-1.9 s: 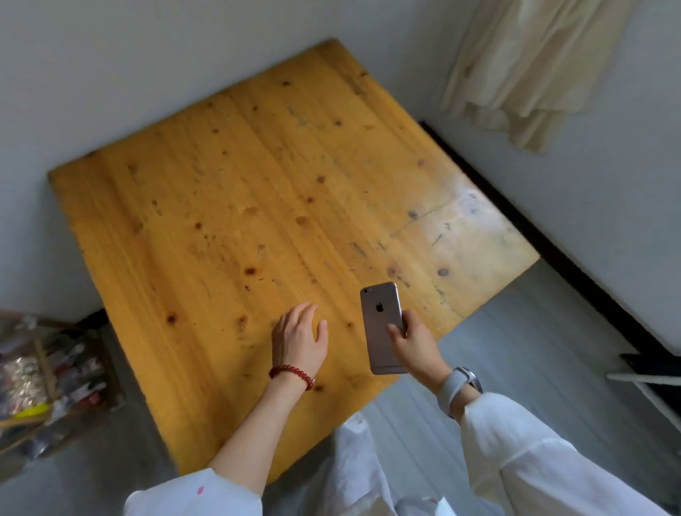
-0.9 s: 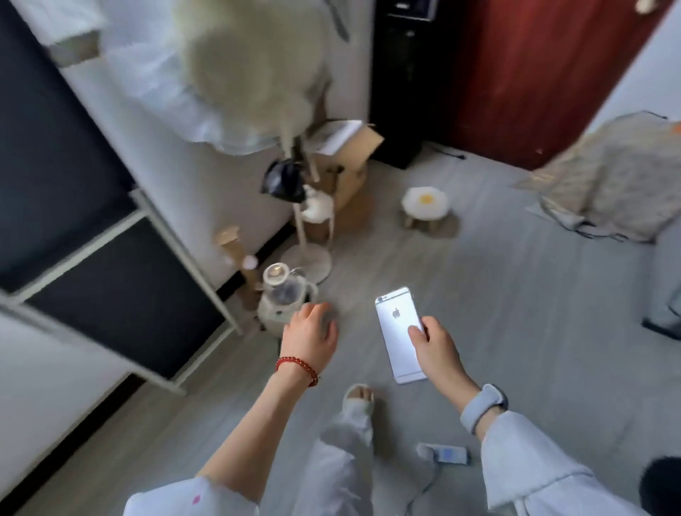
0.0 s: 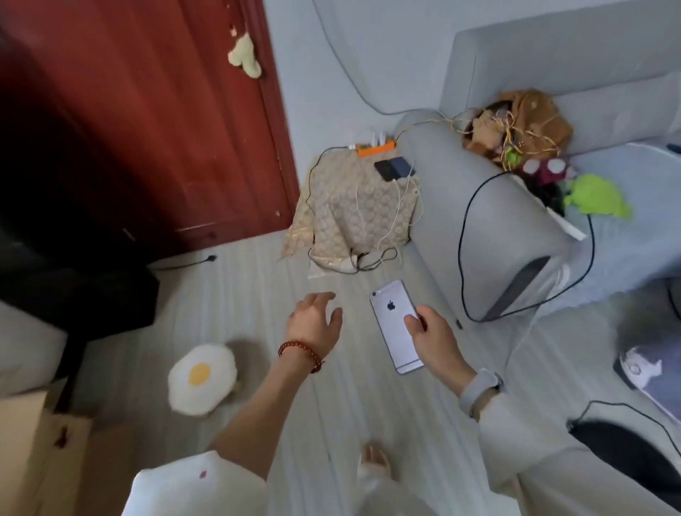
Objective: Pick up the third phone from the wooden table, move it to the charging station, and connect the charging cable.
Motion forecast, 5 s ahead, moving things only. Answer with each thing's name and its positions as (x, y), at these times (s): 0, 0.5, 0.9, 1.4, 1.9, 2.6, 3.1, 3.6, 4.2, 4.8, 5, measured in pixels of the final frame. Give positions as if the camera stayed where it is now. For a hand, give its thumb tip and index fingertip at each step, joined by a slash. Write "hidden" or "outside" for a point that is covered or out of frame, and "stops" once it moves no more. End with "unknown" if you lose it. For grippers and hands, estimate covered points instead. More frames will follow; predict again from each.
silver iPhone: (398, 327) (381, 177) (386, 142) (383, 153) (368, 169) stops
black charging cable with white plug: (311, 191) (311, 191) (311, 191) (311, 191) (311, 191) (311, 191) (322, 179) (330, 172) (338, 170) stops
left hand: (338, 308)/(332, 294) (332, 177)/(329, 176) (347, 147)/(346, 150) (364, 169)/(361, 172) (347, 175)/(346, 178) (327, 170)/(320, 169) (320, 159)/(320, 162) (317, 133)/(320, 136) (321, 140)/(321, 140) (328, 146)/(329, 150) (341, 141)/(339, 143)
right hand: (408, 318)/(414, 329) (387, 175)/(390, 178) (390, 140)/(390, 144) (387, 152)/(387, 155) (373, 168)/(373, 171) (355, 155)/(350, 153) (350, 153)/(344, 148) (340, 140)/(343, 144) (358, 132)/(363, 132) stops

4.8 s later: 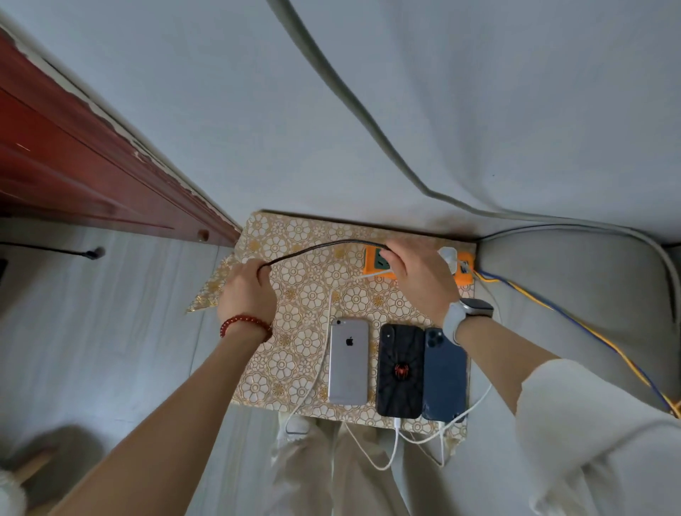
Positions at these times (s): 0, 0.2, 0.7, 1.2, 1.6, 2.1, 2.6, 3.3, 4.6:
black charging cable with white plug: (319, 246) (329, 249) (338, 242) (350, 229) (349, 237) (336, 238) (333, 241) (339, 251) (332, 374)
left hand: (260, 265)/(266, 266) (302, 269)/(303, 259) (309, 244)/(313, 241) (318, 227)/(323, 226) (318, 232)/(322, 232) (301, 237)/(305, 235) (298, 236)/(303, 235) (310, 244)/(312, 243) (228, 428)/(261, 419)
right hand: (386, 249)/(390, 257) (386, 245)/(389, 250) (390, 260)/(388, 258) (405, 244)/(410, 240) (405, 249)/(409, 243) (396, 252)/(394, 239) (386, 254)/(395, 254) (397, 257)/(400, 255) (278, 462)/(265, 460)

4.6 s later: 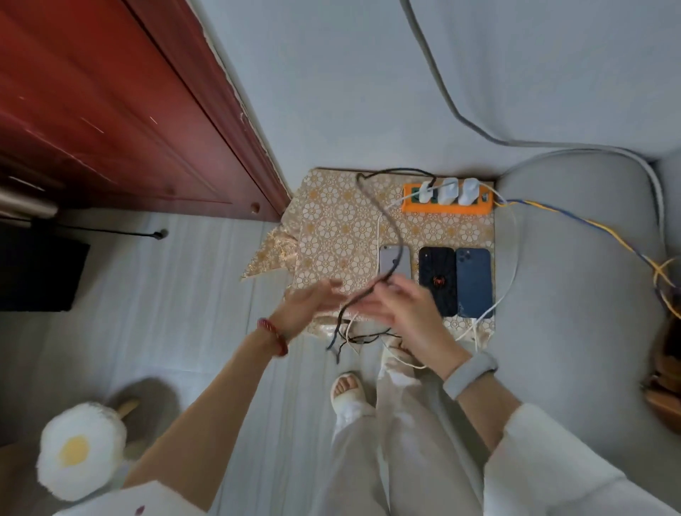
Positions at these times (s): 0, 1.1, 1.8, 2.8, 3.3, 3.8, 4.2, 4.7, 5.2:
black charging cable with white plug: (388, 271) (296, 334) (293, 332) (381, 352) (331, 317) (399, 345) (386, 341) (387, 344) (373, 409)
left hand: (331, 279)/(347, 285) (240, 307)/(254, 313) (221, 308)/(233, 305) (362, 352)/(370, 354) (253, 320)/(266, 318) (388, 339)/(394, 357) (369, 354)/(374, 360) (368, 362)/(375, 376) (367, 403)/(367, 418)
right hand: (371, 288)/(361, 290) (393, 371)/(394, 385) (411, 363)/(408, 377) (395, 351)/(388, 363) (446, 355)/(448, 369) (406, 347)/(395, 334) (422, 303)/(408, 309) (396, 309)/(392, 310) (403, 356)/(407, 369)

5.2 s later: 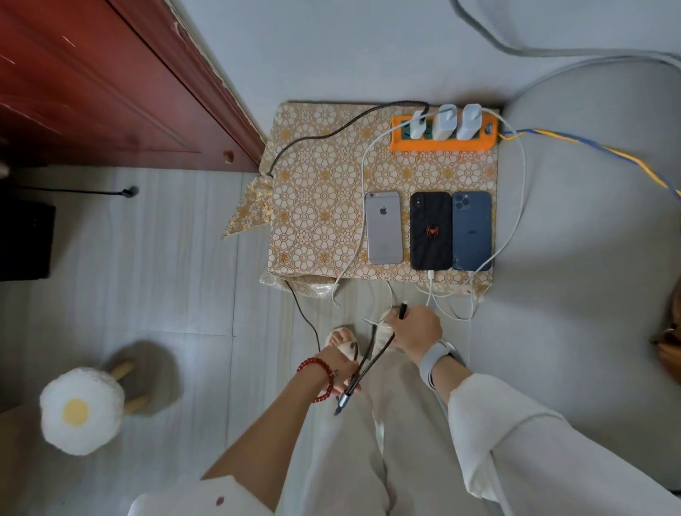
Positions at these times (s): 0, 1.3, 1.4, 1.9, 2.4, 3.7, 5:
black charging cable with white plug: (360, 370) (383, 307) (384, 305) (386, 304) (386, 303) (383, 298) (399, 296)
left hand: (353, 365)/(354, 379) (382, 247)/(385, 251) (382, 246)/(385, 250) (384, 245)/(386, 251) (386, 245)/(388, 251) (386, 248)/(385, 252) (383, 251)/(384, 251)
right hand: (392, 314)/(396, 327) (412, 276)/(400, 283) (409, 278)/(395, 286) (405, 275)/(394, 288) (405, 275)/(396, 286) (403, 275)/(390, 283) (409, 273)/(400, 290)

